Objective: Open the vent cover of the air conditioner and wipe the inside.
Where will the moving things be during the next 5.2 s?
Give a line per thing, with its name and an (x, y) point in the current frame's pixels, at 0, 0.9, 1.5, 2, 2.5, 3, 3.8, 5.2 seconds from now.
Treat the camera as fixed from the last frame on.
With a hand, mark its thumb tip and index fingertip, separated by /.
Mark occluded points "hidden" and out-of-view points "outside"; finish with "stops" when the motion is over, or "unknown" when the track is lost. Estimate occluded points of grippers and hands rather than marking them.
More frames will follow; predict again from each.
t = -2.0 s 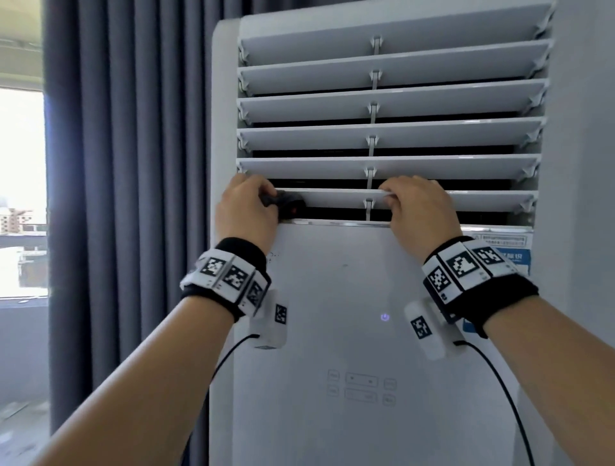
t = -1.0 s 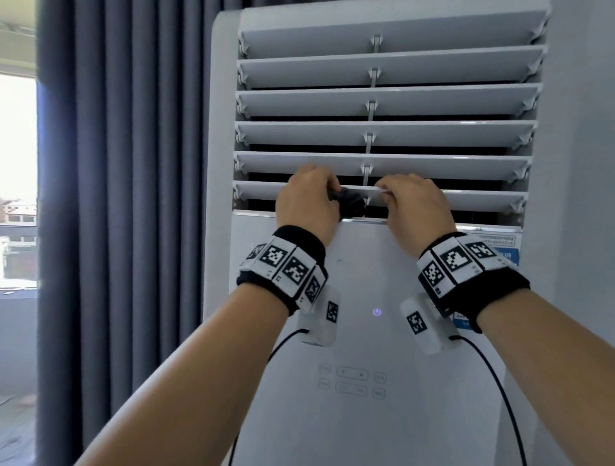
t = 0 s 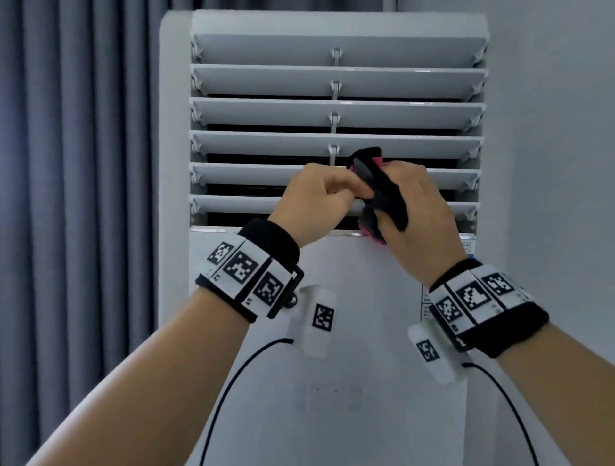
gray and pink cloth: (379, 193) (414, 209) (413, 210) (350, 209) (366, 209) (411, 210) (353, 207) (386, 206)
left hand: (338, 198)/(368, 196) (334, 195)/(332, 196) (334, 195)/(328, 198) (337, 195)/(326, 201) (333, 195)/(329, 196) (334, 195)/(328, 197) (334, 196)/(328, 197) (319, 202)/(327, 203)
right hand: (382, 207)/(379, 165) (440, 233)/(417, 223) (438, 234)/(425, 226) (369, 224)/(359, 223) (390, 228)/(373, 224) (433, 229)/(412, 222) (377, 224)/(356, 217) (401, 210)/(388, 176)

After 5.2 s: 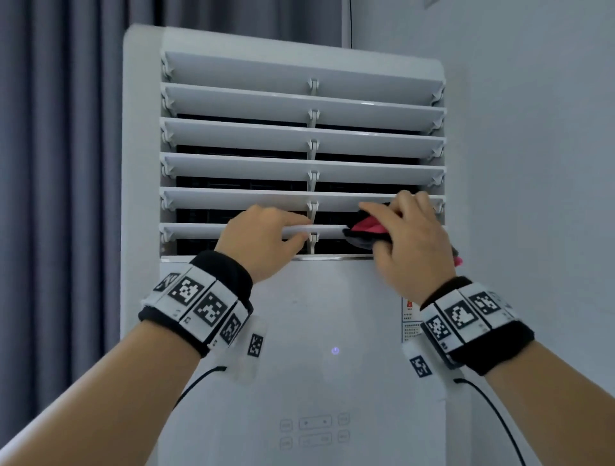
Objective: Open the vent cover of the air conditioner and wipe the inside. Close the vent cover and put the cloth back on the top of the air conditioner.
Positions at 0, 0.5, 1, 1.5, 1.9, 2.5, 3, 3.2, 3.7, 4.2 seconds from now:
gray and pink cloth: (369, 231) (360, 242) (373, 251) (376, 263) (377, 281) (377, 290) (375, 293) (379, 287) (359, 263) (362, 278)
left hand: (303, 227)/(310, 228) (300, 228)/(304, 227) (298, 237)/(303, 232) (290, 259)/(298, 237) (290, 272)/(295, 242) (292, 290)/(296, 248) (294, 290)/(292, 250) (288, 284)/(294, 251) (299, 252)/(330, 218) (309, 272)/(324, 228)
right hand: (384, 234)/(369, 202) (364, 253)/(354, 225) (380, 258)/(365, 228) (371, 267)/(365, 240) (373, 284)/(368, 246) (374, 289)/(368, 252) (374, 299)/(368, 256) (376, 293)/(373, 265) (354, 271)/(351, 226) (357, 286)/(356, 254)

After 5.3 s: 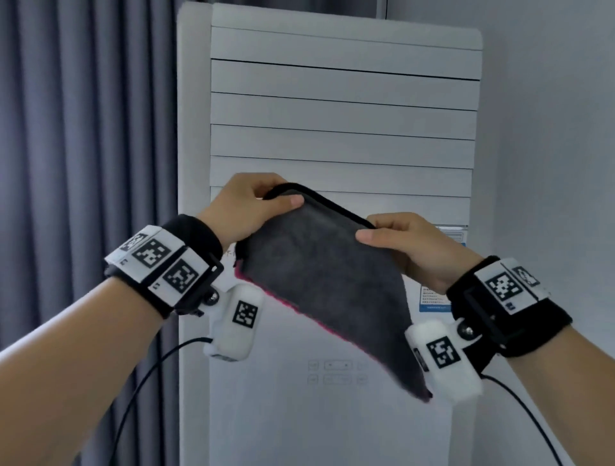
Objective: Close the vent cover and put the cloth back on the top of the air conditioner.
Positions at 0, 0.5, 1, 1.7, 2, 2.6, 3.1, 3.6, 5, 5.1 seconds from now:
gray and pink cloth: (332, 274) (316, 263) (302, 237) (300, 235) (303, 238) (306, 234) (315, 207) (320, 194) (352, 1) outside
left hand: (302, 195)/(302, 198) (300, 199)/(295, 267) (271, 175)/(276, 193) (271, 175)/(270, 186) (273, 181)/(270, 189) (292, 188)/(304, 201) (303, 202)/(307, 206) (275, 174)/(289, 183) outside outside
right hand: (352, 238)/(353, 249) (340, 211)/(325, 188) (344, 185)/(340, 193) (344, 194)/(340, 204) (341, 192)/(356, 194) (327, 199)/(315, 191) (337, 201)/(325, 198) (366, 176)/(351, 179) (370, 19)/(384, 2) (377, 1)/outside

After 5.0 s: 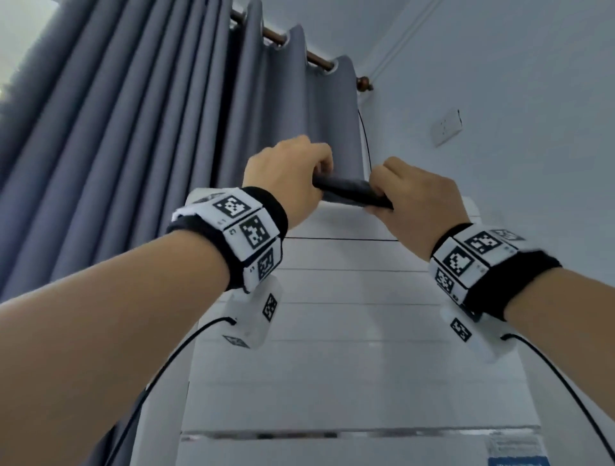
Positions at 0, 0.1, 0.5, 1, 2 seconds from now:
gray and pink cloth: (350, 190) (352, 177) (346, 187) (348, 187) (334, 192)
left hand: (317, 175)/(327, 171) (316, 167)/(328, 162) (313, 192)/(325, 195) (338, 206)/(343, 172) (313, 211)/(316, 169)
right hand: (368, 202)/(380, 190) (372, 188)/(383, 176) (384, 180)/(373, 175) (349, 211)/(339, 188) (357, 216)/(359, 190)

